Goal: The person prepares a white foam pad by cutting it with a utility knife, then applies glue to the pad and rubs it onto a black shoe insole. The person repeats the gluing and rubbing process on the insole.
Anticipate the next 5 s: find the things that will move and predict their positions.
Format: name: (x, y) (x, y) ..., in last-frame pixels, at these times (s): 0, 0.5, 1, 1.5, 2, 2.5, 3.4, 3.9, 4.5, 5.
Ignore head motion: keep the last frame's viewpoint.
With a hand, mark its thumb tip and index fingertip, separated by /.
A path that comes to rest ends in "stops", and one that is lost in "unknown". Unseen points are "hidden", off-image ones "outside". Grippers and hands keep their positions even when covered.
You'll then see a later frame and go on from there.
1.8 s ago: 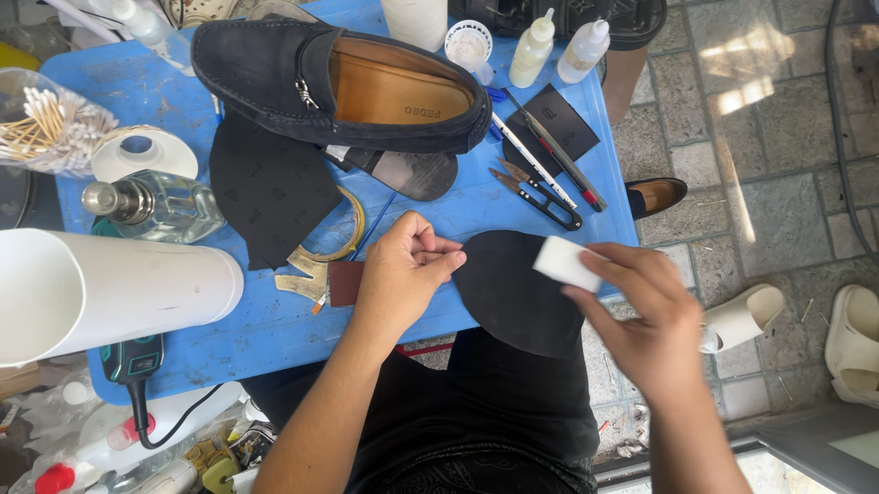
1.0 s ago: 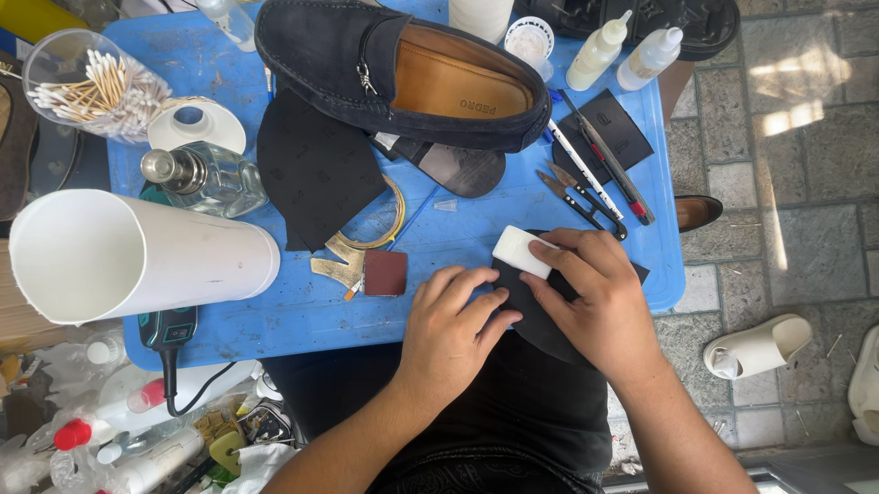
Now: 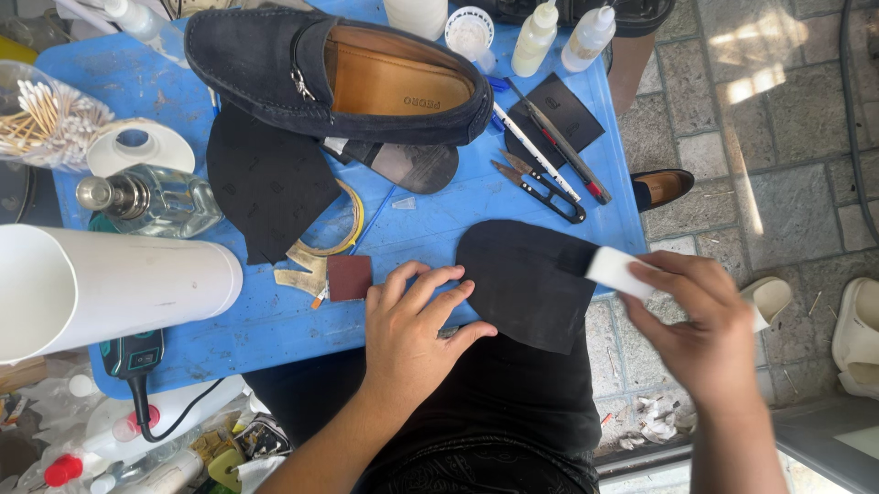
white foam pad: (621, 272) (479, 248) (600, 302) (537, 262) (543, 276) (477, 274) (519, 289) (587, 297) (563, 293) (564, 309)
small black rubber heel piece: (526, 284) (524, 267) (531, 270) (521, 273) (531, 272) (529, 252) (525, 253) (522, 258) (514, 251) (511, 250)
left hand: (495, 334)/(468, 290) (491, 330)/(475, 304) (494, 323)/(475, 301) (495, 322)/(475, 301) (462, 288)/(454, 268) (478, 228)/(467, 226) (465, 225)/(453, 236) (456, 224)/(451, 231) (446, 219)/(443, 225) (443, 220)/(440, 225)
right hand: (621, 294)/(633, 264) (487, 277)/(490, 242) (609, 331)/(608, 295) (548, 289)/(551, 256) (542, 303)/(558, 272) (484, 302)/(486, 268) (531, 315)/(528, 284) (596, 327)/(600, 290) (572, 320)/(577, 285) (571, 333)/(566, 299)

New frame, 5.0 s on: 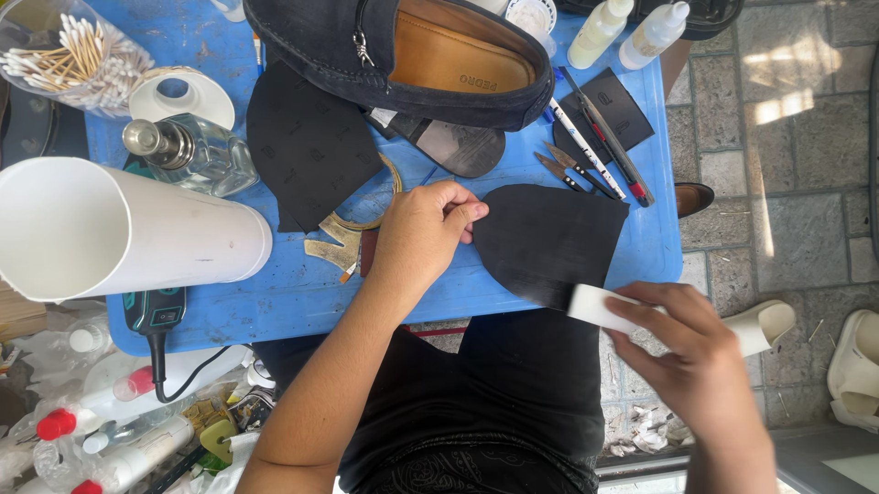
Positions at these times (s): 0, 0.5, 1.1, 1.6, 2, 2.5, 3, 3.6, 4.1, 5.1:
white foam pad: (603, 309) (590, 308) (657, 294) (652, 313) (622, 277) (649, 264) (665, 275) (524, 223) (602, 261) (590, 283)
small black rubber heel piece: (551, 244) (550, 247) (544, 257) (543, 260) (542, 262) (543, 264) (541, 272) (531, 282) (532, 273) (542, 268)
left hand: (485, 207)/(480, 212) (483, 207)/(479, 210) (482, 212)/(475, 216) (479, 214)/(474, 217) (484, 217)/(477, 221) (484, 220)/(477, 224) (484, 221)/(476, 222) (476, 268)/(479, 256) (478, 271)/(474, 260) (492, 272)/(477, 265)
right hand: (607, 333)/(608, 298) (596, 329)/(598, 297) (654, 318)/(663, 285) (650, 337)/(655, 301) (632, 301)/(638, 271) (649, 289)/(659, 254) (656, 297)/(675, 266) (532, 254)/(539, 220) (604, 291)/(621, 259) (590, 317)/(610, 283)

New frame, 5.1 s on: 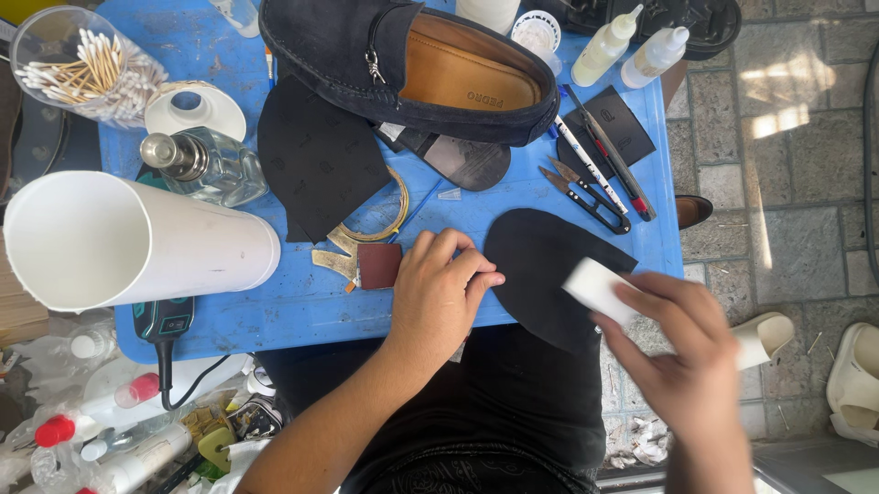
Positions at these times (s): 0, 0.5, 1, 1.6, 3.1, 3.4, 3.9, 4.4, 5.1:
white foam pad: (600, 291) (552, 283) (583, 284) (535, 292) outside outside (849, 430) (631, 321) (479, 239)
small black rubber heel piece: (552, 276) (556, 264) (554, 263) (559, 257) (602, 328) (662, 368) (648, 316) stops
left hand: (503, 280)/(488, 273) (504, 289)/(487, 281) (510, 226)/(497, 210) (519, 233)/(493, 202) (637, 314)/(632, 299) (727, 359)/(718, 349) (690, 340)/(682, 315) (638, 398)/(604, 306) (501, 257)/(456, 237)
right hand: (600, 324)/(620, 291) (559, 313)/(564, 280) (592, 318)/(604, 283) (540, 326)/(553, 287) outside outside (830, 451)/outside (629, 350)/(682, 306) (512, 284)/(545, 240)

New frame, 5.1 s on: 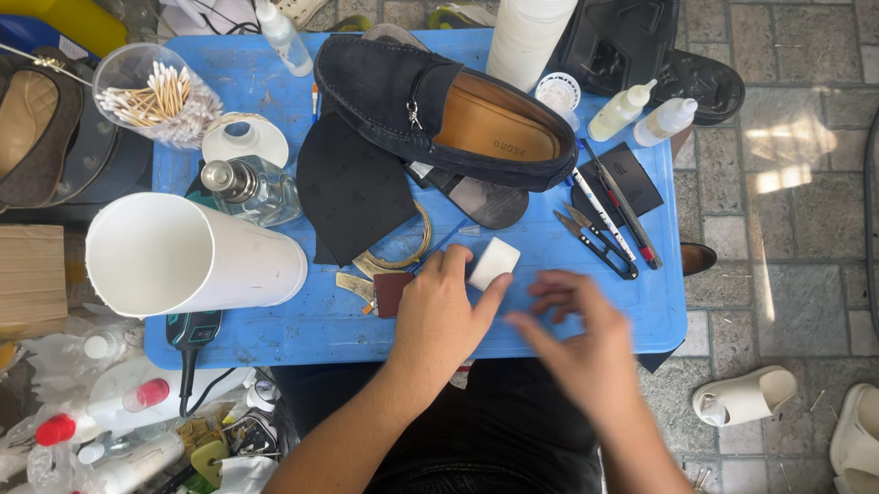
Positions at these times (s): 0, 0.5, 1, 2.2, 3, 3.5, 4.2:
white foam pad: (493, 263) (505, 266) (512, 269) (507, 269) (503, 266) (502, 266) (509, 271)
yellowish glue bottle: (619, 111) (620, 107) (625, 267) (584, 263) (577, 264) (576, 264) (582, 258)
left hand: (513, 281)/(472, 260) (508, 291)/(495, 247) (508, 295)/(508, 251) (506, 292)/(504, 249) (503, 287)/(497, 246) (502, 289)/(498, 249) (506, 295)/(504, 252)
right hand: (522, 308)/(555, 269) (604, 128)/(644, 104) (609, 279)/(644, 247) (591, 272)/(591, 248) (588, 269)/(587, 248) (587, 269)/(588, 248) (594, 265)/(596, 246)

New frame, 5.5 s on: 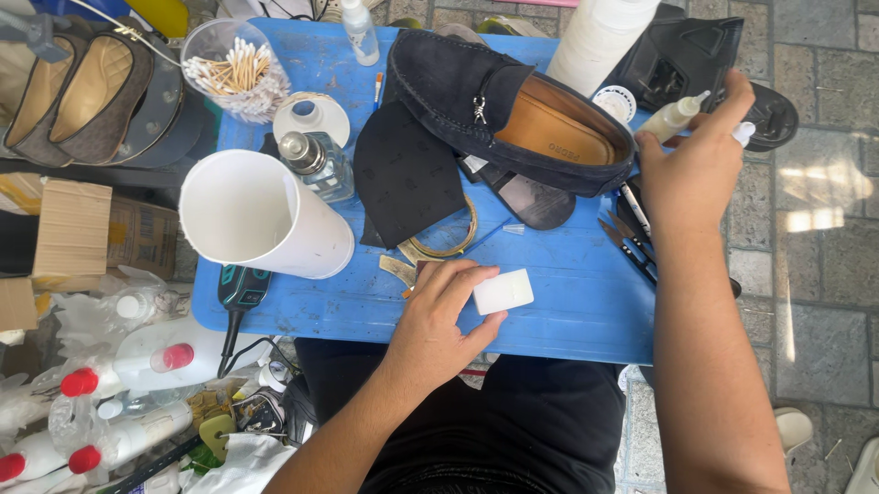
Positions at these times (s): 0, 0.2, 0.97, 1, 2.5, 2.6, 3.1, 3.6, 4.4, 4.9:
white foam pad: (503, 291) (495, 290) (419, 312) (420, 313) (544, 278) (536, 271) (588, 308) (624, 319) (640, 328) (687, 303)
large black rubber sole piece: (407, 176) (407, 176) (406, 162) (407, 166) (586, 310) (586, 309) (560, 275) (560, 275) (593, 290) (582, 284)
left hand: (503, 317)/(495, 272) (495, 317)/(484, 271) (425, 339)/(406, 293) (427, 340)/(408, 294) (550, 302)/(535, 263) (545, 295)/(529, 256) (603, 354)/(576, 294) (569, 268)/(568, 240) (584, 308)/(581, 262) (645, 389)/(630, 341)
right hand: (643, 143)/(733, 79) (659, 171)/(737, 121) (468, 202)/(454, 181) (475, 201)/(467, 182) (590, 360)/(643, 323) (587, 359)/(629, 328) (616, 326)/(609, 320) (656, 321)/(648, 311) (634, 351)/(658, 316) (679, 325)/(697, 291)

